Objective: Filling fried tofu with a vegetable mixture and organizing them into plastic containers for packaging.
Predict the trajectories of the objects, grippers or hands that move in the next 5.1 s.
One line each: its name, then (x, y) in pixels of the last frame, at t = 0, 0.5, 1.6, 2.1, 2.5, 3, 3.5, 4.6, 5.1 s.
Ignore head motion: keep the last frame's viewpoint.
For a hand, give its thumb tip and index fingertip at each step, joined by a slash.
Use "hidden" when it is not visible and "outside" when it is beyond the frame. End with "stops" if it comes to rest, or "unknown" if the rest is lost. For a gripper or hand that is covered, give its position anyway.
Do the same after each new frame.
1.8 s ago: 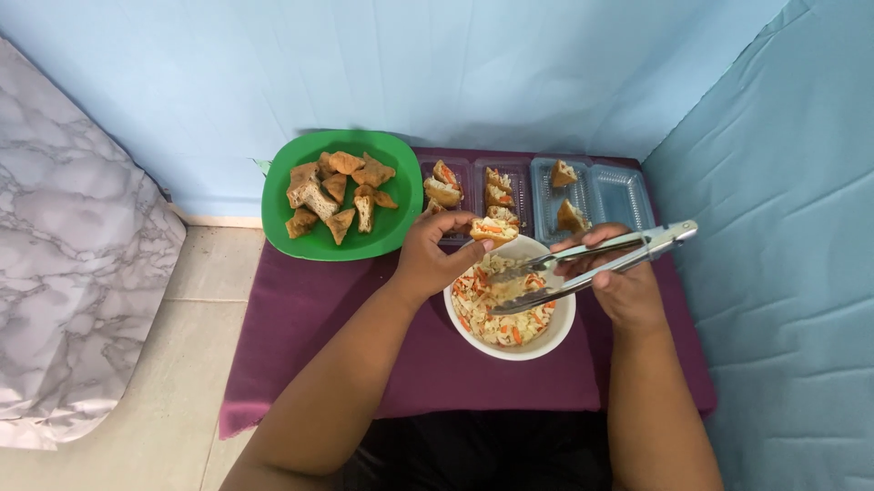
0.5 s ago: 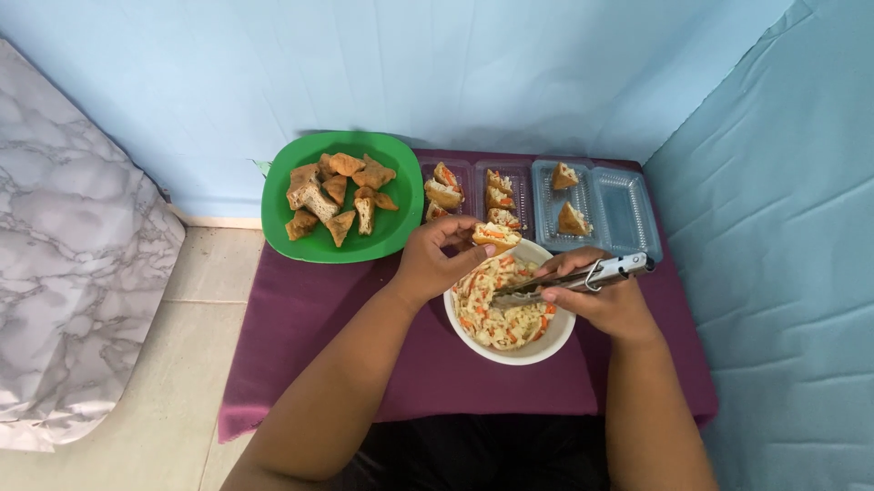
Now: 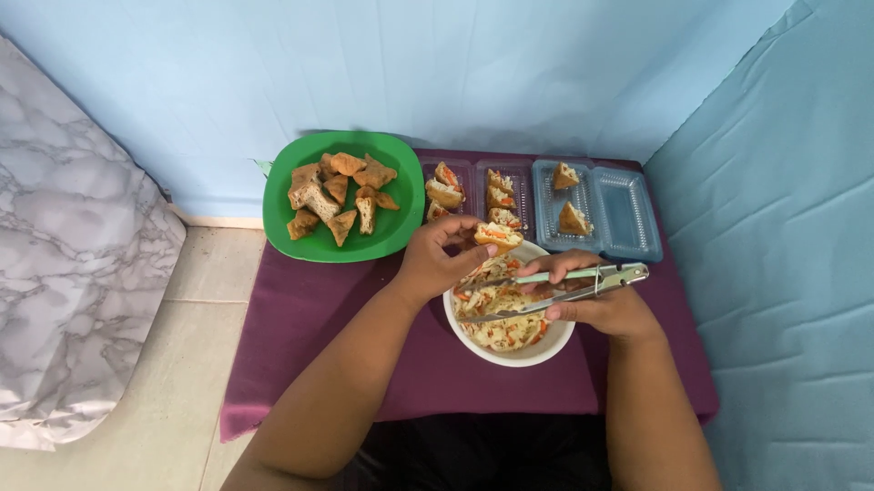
metal tongs: (557, 289) (613, 263) (608, 257) (587, 271) (582, 271) (607, 261) (618, 250) (618, 261) (625, 258)
stuffed fried tofu piece: (498, 237) (503, 241) (504, 244) (506, 244) (505, 244) (501, 241) (505, 254) (498, 245) (504, 249)
left hand: (488, 249)/(482, 229) (493, 255)/(486, 234) (498, 258)/(487, 232) (497, 257)/(487, 235) (496, 258)/(486, 234) (494, 253)/(485, 229) (498, 269)/(492, 240) (491, 257)/(479, 239) (494, 262)/(488, 240)
right hand: (543, 316)/(555, 287) (603, 254)/(624, 246) (629, 239)/(630, 239) (581, 262)/(595, 257) (576, 261)/(592, 255) (625, 245)/(629, 244) (659, 247)/(651, 241) (630, 244)/(638, 241) (656, 233)/(656, 236)

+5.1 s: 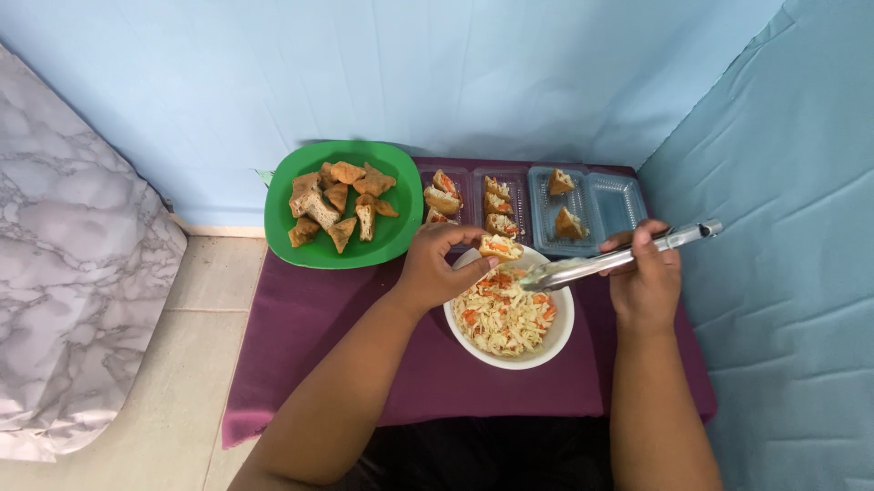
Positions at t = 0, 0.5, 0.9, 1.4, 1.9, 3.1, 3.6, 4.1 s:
stuffed fried tofu piece: (500, 248) (498, 262) (497, 263) (493, 265) (497, 255) stops
left hand: (491, 261)/(484, 240) (500, 278)/(490, 253) (498, 282)/(491, 254) (494, 281)/(490, 255) stops
right hand: (647, 230)/(648, 233) (665, 238)/(649, 234) (661, 240)/(645, 236) (655, 241)/(639, 238) (663, 240)/(646, 236) (659, 239)/(643, 232) (656, 243)/(641, 237) (677, 239)/(659, 232)

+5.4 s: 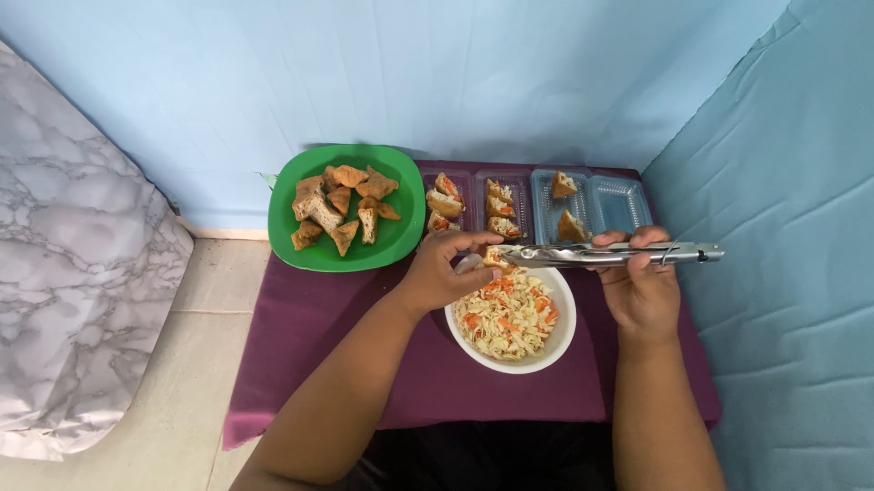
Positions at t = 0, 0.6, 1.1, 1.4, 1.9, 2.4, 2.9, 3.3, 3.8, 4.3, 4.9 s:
right hand: (649, 255)/(640, 246) (642, 247)/(632, 242) (633, 261)/(632, 249) (667, 247)/(649, 239) (656, 255)/(643, 246) (667, 248)/(652, 240) (637, 252)/(633, 246) (622, 255)/(628, 249) (664, 240)/(643, 239) (660, 236)/(646, 240) (643, 237)/(644, 240)

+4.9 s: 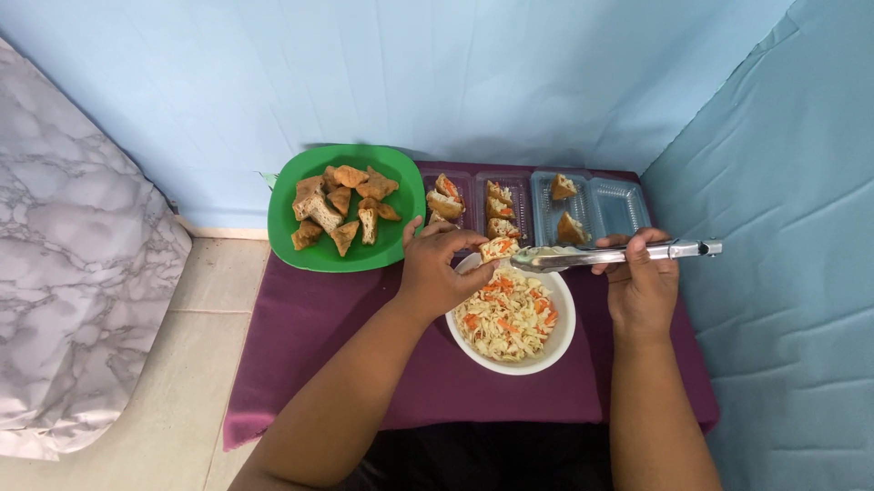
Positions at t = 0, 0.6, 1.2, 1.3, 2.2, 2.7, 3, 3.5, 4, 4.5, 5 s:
metal tongs: (615, 254) (616, 257) (617, 261) (605, 268) (585, 276) (575, 273) (616, 285) (612, 289) (641, 287) (662, 283) (657, 282)
stuffed fried tofu piece: (498, 250) (493, 244) (496, 248) (498, 247) (493, 245) (492, 243) (498, 246) (505, 251) (531, 206) (564, 188) (577, 190)
left hand: (496, 259)/(484, 241) (488, 257)/(478, 238) (489, 263)/(482, 240) (490, 262)/(483, 238) (482, 259)/(478, 234) (483, 262)/(476, 232) (490, 263)/(484, 233) (491, 267)/(491, 238) (521, 219)/(515, 195) (556, 194)/(549, 177) (575, 199)/(566, 184)
right hand: (643, 238)/(643, 241) (646, 240)/(646, 241) (664, 240)/(648, 243) (643, 244)/(631, 247) (610, 266)/(604, 255) (569, 288)/(581, 267) (611, 303)/(617, 276) (623, 292)/(625, 266) (672, 295)/(654, 263) (697, 291)/(674, 261) (686, 291)/(668, 261)

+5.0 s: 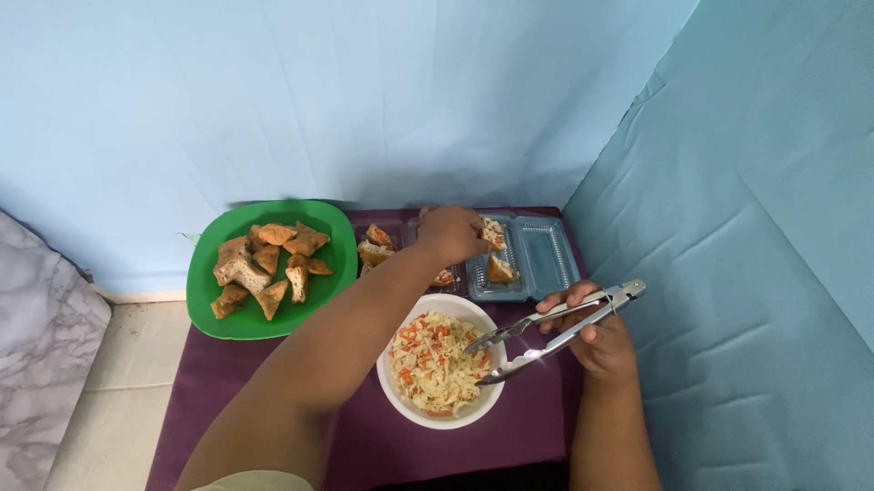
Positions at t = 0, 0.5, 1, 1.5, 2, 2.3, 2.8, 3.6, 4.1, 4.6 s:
metal tongs: (560, 327) (559, 326) (559, 325) (554, 325) (511, 329) (497, 335) (489, 364) (492, 383) stops
left hand: (491, 246)/(483, 231) (489, 249)/(485, 234) (485, 250)/(488, 234) (469, 239)/(468, 221) (412, 286)/(411, 267) (401, 299)/(400, 282) (411, 326)/(416, 311) (422, 336)/(434, 320) (460, 292)/(466, 279) (482, 302)/(484, 285)
right hand: (589, 331)/(574, 302) (587, 328)/(573, 299) (587, 331)/(573, 301) (576, 328)/(566, 299) (519, 331)/(532, 278) (534, 320)/(537, 297) (534, 370)/(526, 343) (561, 312)/(576, 290) (549, 292)/(544, 284) (551, 290)/(549, 285)

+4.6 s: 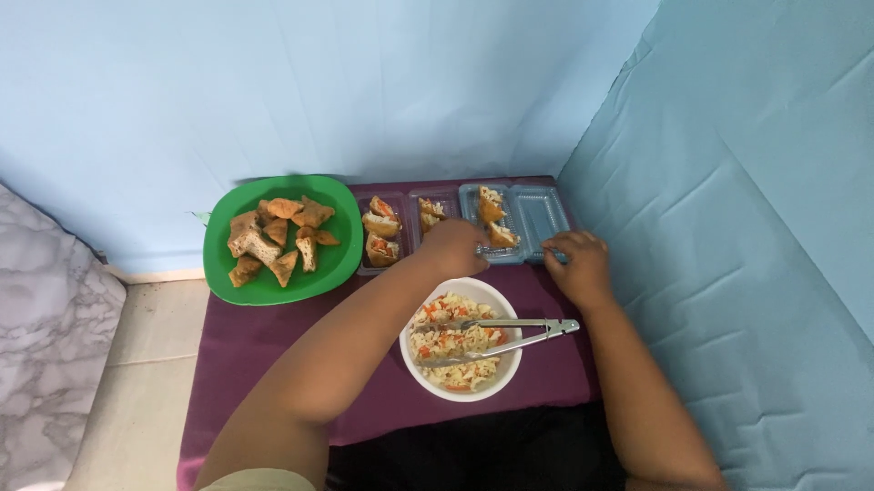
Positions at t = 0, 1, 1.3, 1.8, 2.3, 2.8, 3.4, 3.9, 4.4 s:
stuffed fried tofu piece: (490, 213) (490, 213) (490, 213) (490, 213) (489, 207) (486, 206) (485, 206) (490, 194) (496, 198)
clear plastic clamshell container: (515, 221) (519, 217) (521, 217) (519, 216) (523, 211) (522, 208) (523, 204) (527, 197) (535, 195)
left hand: (484, 263)/(485, 247) (482, 253)/(483, 250) (484, 251)/(484, 250) (478, 245)/(487, 232) (480, 247)/(489, 234) (479, 232)/(470, 195) (481, 229)/(461, 193) (474, 224)/(457, 182) (481, 225)/(465, 183)
right hand: (549, 250)/(546, 245) (567, 246)/(574, 208) (568, 233)/(576, 211) (542, 233)/(551, 221) (539, 231)/(546, 216) (540, 231)/(545, 213) (539, 232)/(545, 214) (541, 226)/(548, 206) (549, 227)/(559, 206)

